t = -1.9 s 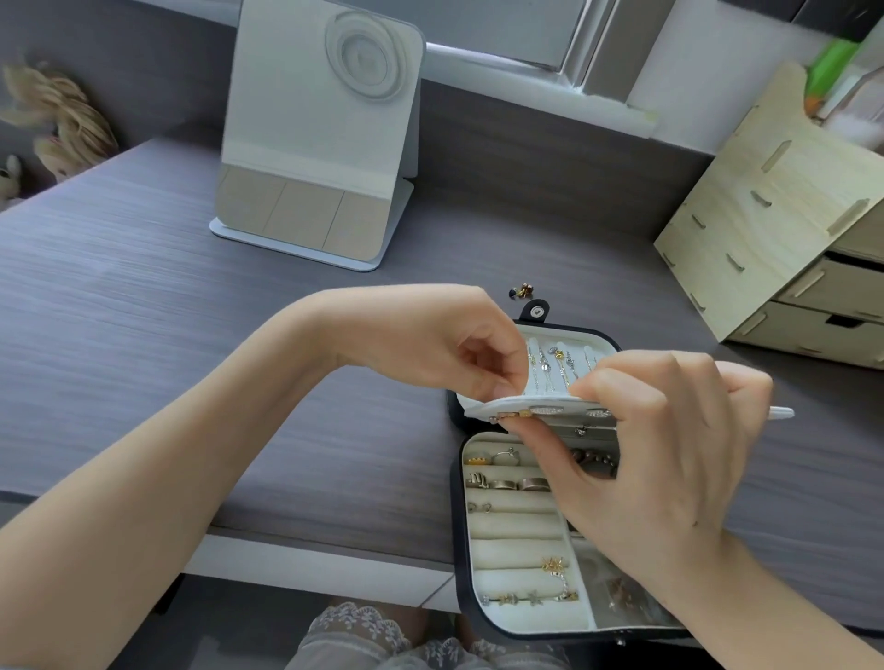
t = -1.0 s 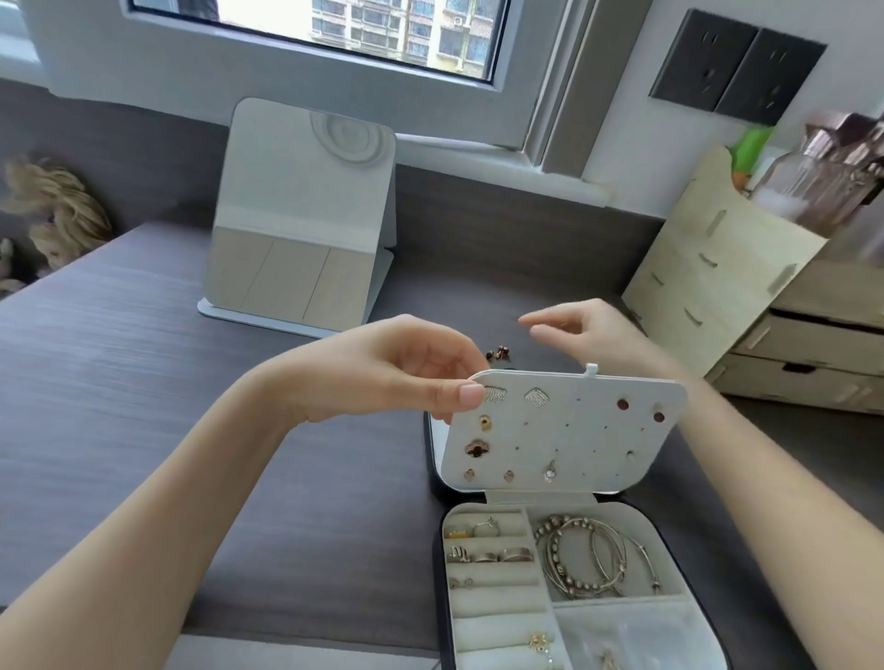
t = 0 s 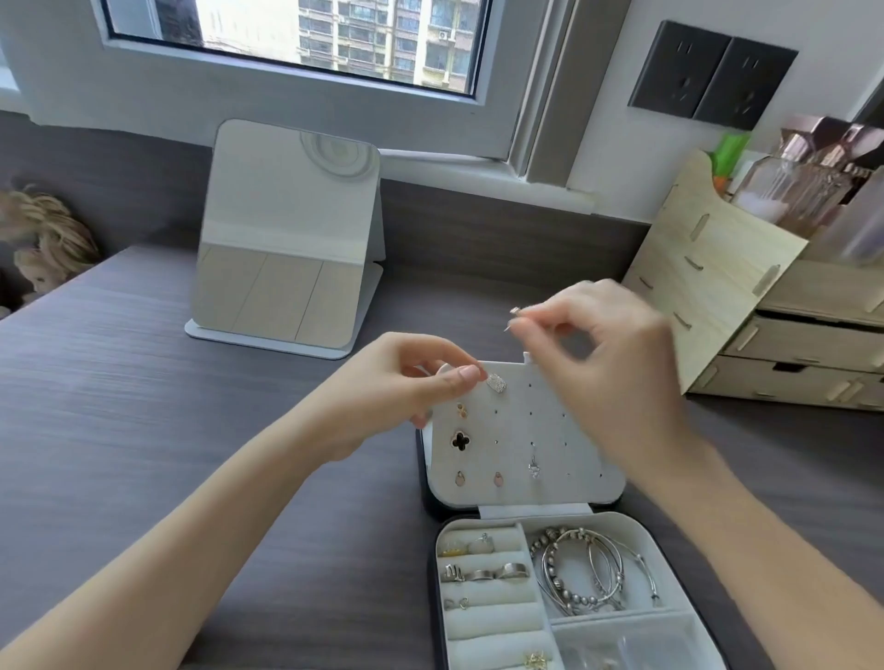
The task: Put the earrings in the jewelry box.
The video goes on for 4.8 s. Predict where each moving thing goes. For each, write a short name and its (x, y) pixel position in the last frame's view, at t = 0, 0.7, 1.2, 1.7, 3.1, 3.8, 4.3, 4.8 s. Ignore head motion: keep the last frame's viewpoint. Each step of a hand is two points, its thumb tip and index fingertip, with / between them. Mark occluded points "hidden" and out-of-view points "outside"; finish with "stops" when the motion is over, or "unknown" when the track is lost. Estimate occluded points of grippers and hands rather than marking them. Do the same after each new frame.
white earring panel of the jewelry box: (525, 435) (517, 441) (521, 440) (522, 442) (526, 433) (549, 517) stops
black clover earring: (514, 318) (472, 352) (481, 354) (477, 378) (503, 457) hidden hidden hidden
left hand: (482, 375)/(491, 384) (479, 347)/(482, 387) (484, 354)/(498, 373) (492, 369)/(488, 395) (461, 335)/(475, 359) (519, 477)/(529, 494) (526, 490)/(536, 501) (535, 486)/(542, 501)
right hand: (518, 311)/(516, 324) (470, 357)/(470, 327) (474, 356)/(472, 335) (474, 379)/(483, 372) (501, 455)/(532, 350) (538, 488)/(600, 506) stops

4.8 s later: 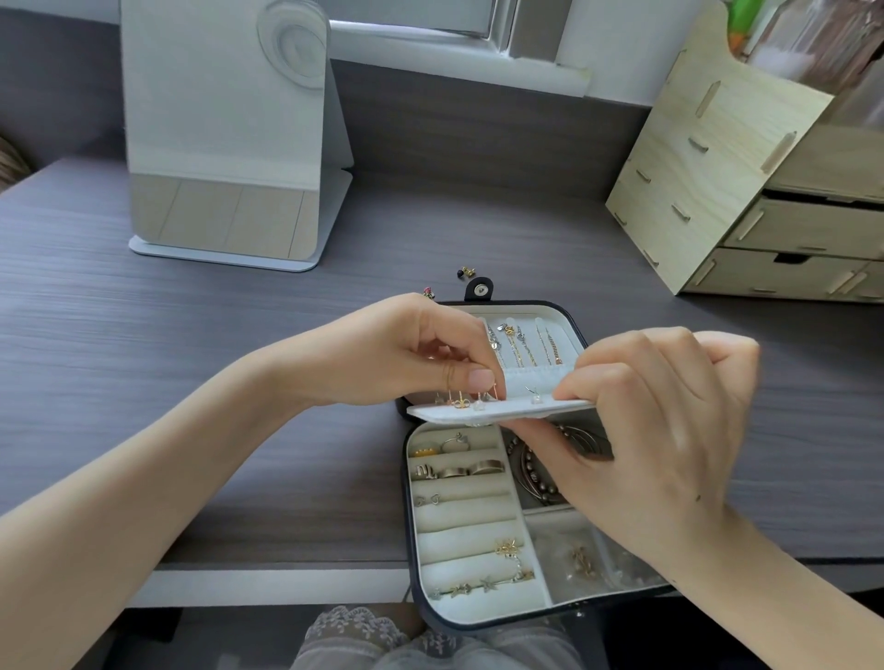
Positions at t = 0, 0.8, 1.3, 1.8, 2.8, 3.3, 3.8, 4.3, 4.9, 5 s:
white earring panel of the jewelry box: (519, 409) (519, 410) (520, 411) (518, 399) (508, 337) stops
small gold earring: (468, 272) (468, 272) (468, 272) (468, 272) (457, 255) (451, 246) (438, 249) (427, 250) (415, 240) (413, 241)
left hand: (507, 378)/(516, 394) (509, 388)/(507, 398) (504, 396)/(494, 397) (507, 339)/(526, 364) (443, 228)/(444, 282) (434, 202)/(448, 243) (438, 220)/(446, 261) (425, 218)/(439, 251) (413, 219)/(446, 255) (413, 220)/(444, 256)
right hand: (504, 379)/(576, 386) (502, 380)/(574, 384) (503, 383)/(571, 389) (495, 381)/(564, 365) (472, 265)/(473, 268) (447, 230)/(447, 240) (430, 225)/(437, 240) (448, 230)/(447, 233) (405, 220)/(416, 228) (404, 221)/(415, 230)

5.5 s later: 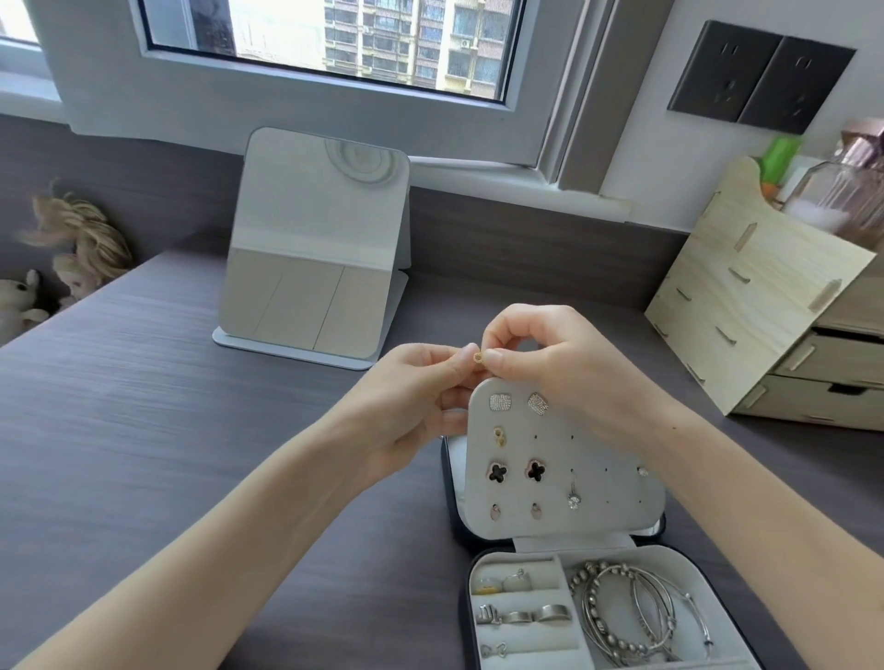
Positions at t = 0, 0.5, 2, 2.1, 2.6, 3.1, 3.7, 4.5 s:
white earring panel of the jewelry box: (566, 460) (566, 460) (569, 461) (575, 466) (584, 525) (581, 535) stops
small gold earring: (478, 358) (482, 358) (547, 449) (553, 458) hidden hidden hidden hidden
left hand: (487, 351)/(510, 380) (483, 350)/(511, 382) (509, 376)/(512, 407) (519, 382)/(514, 417) (584, 492)/(579, 505) (581, 516)/(583, 533) (592, 531)/(591, 534) (578, 514)/(571, 528)
right hand: (476, 353)/(482, 366) (480, 361)/(487, 371) (549, 442)/(567, 429) (556, 445)/(588, 400) (594, 508)/(642, 487) (593, 513)/(649, 505) stops

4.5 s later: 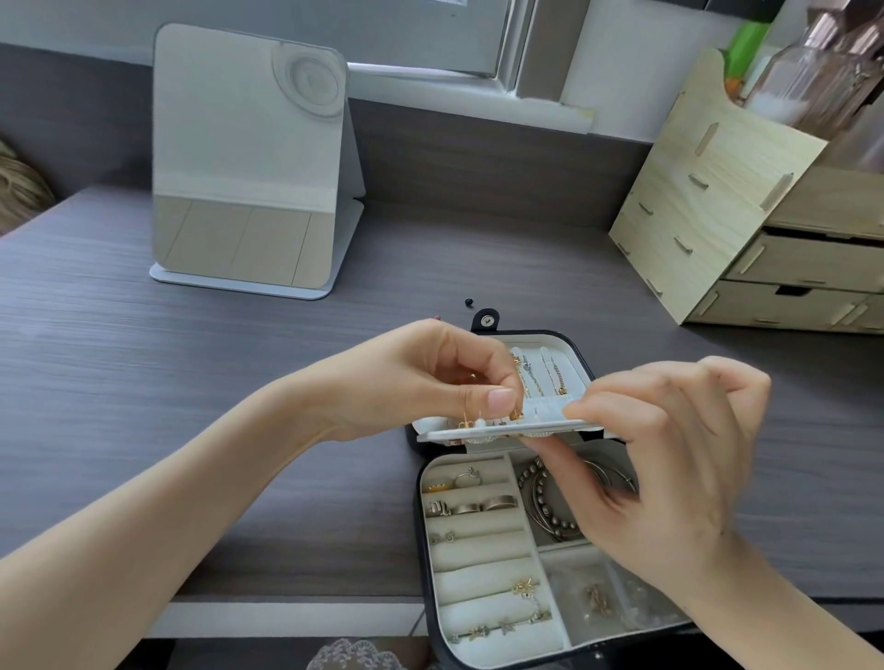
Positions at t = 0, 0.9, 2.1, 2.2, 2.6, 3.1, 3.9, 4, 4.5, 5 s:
white earring panel of the jewelry box: (522, 430) (542, 381) (518, 365) (517, 366) (506, 366) (521, 364) (523, 364) (523, 366) (532, 372) (561, 411)
black clover earring: hidden (495, 401) (488, 376) (486, 377) (485, 376) (487, 376) (490, 381) (491, 383) (498, 392) (506, 427)
small gold earring: hidden (503, 378) (490, 343) (488, 343) (487, 342) (490, 344) (496, 349) (496, 351) (506, 364) (521, 416)
round black stud earring: (470, 303) hidden (486, 294) (484, 292) (476, 283) (493, 293) (546, 320) (547, 320) (553, 342) (575, 407)
left hand: (519, 406)/(510, 418) (493, 313)/(526, 339) (472, 277)/(505, 288) (472, 277)/(499, 294) (467, 269)/(474, 300) (461, 261)/(465, 292) (461, 260)/(484, 292) (466, 265)/(488, 295) (484, 288)/(495, 323) (588, 349)/(586, 371)
right hand: (530, 404)/(577, 391) (603, 157)/(565, 192) (475, 298)/(471, 279) (479, 296)/(472, 273) (471, 268)/(479, 275) (483, 294)/(490, 295) (535, 316)/(542, 320) (535, 314)/(542, 319) (544, 339)/(578, 317) (576, 399)/(619, 384)

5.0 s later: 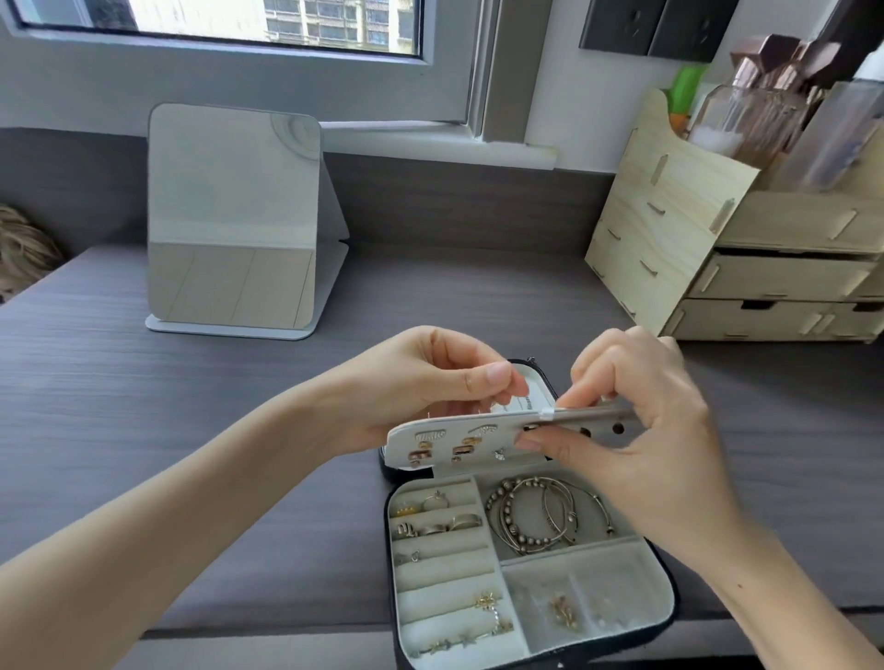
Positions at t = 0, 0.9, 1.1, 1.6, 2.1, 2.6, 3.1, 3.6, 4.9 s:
white earring panel of the jewelry box: (514, 435) (515, 450) (516, 448) (515, 446) (518, 450) (519, 452) (519, 451) (516, 451) (518, 444)
left hand: (524, 377)/(529, 397) (556, 410)/(561, 441) (557, 408)/(562, 437) (557, 414)/(556, 436) (553, 429)/(551, 431) (546, 419)/(541, 431) (516, 385)/(488, 404) (517, 416)/(514, 434) (537, 415)/(544, 439)
right hand: (515, 424)/(560, 407) (521, 436)/(567, 424) (521, 432)/(568, 421) (523, 427)/(565, 418) (524, 433)/(565, 427) (528, 436)/(576, 422) (525, 440)/(571, 423) (526, 438)/(569, 428) (524, 427)/(566, 421)

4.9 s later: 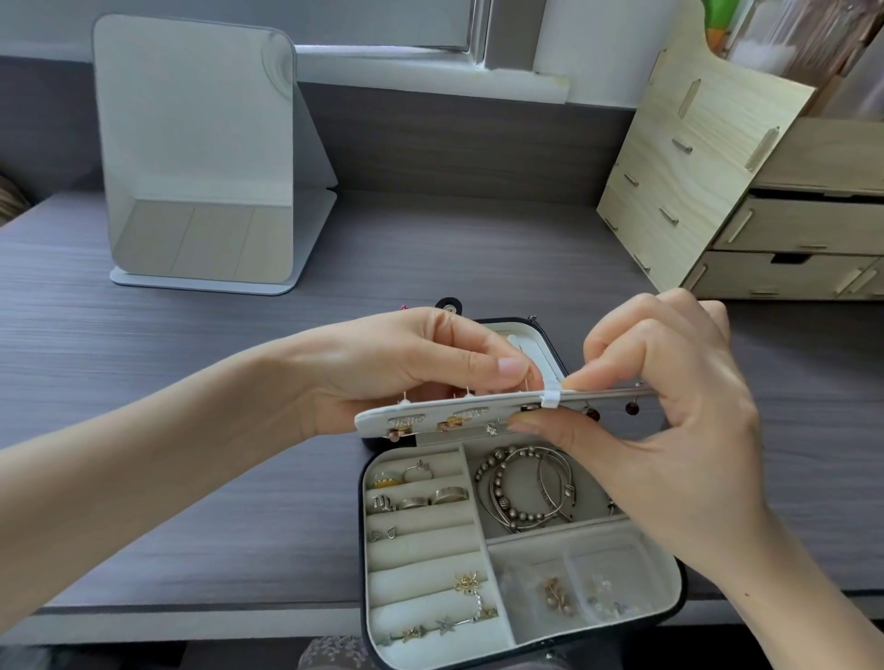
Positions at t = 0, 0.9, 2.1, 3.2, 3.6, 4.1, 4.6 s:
white earring panel of the jewelry box: (508, 412) (506, 409) (509, 412) (476, 352) stops
round black stud earring: (526, 410) (526, 401) (529, 407) hidden hidden hidden (473, 295)
round black stud earring: (533, 319) (533, 319) hidden hidden hidden hidden (538, 253)
left hand: (531, 378)/(538, 407) (527, 386)/(524, 402) (541, 378)/(527, 387) (504, 301)/(482, 290) (492, 291)/(472, 299) (485, 287)/(459, 307) (510, 270)/(501, 257)
right hand: (515, 393)/(566, 385) (512, 386)/(563, 379) (512, 393)/(566, 385) (540, 312)/(553, 313) (532, 322)/(514, 327) (543, 318)/(537, 322) (527, 263)/(534, 256)

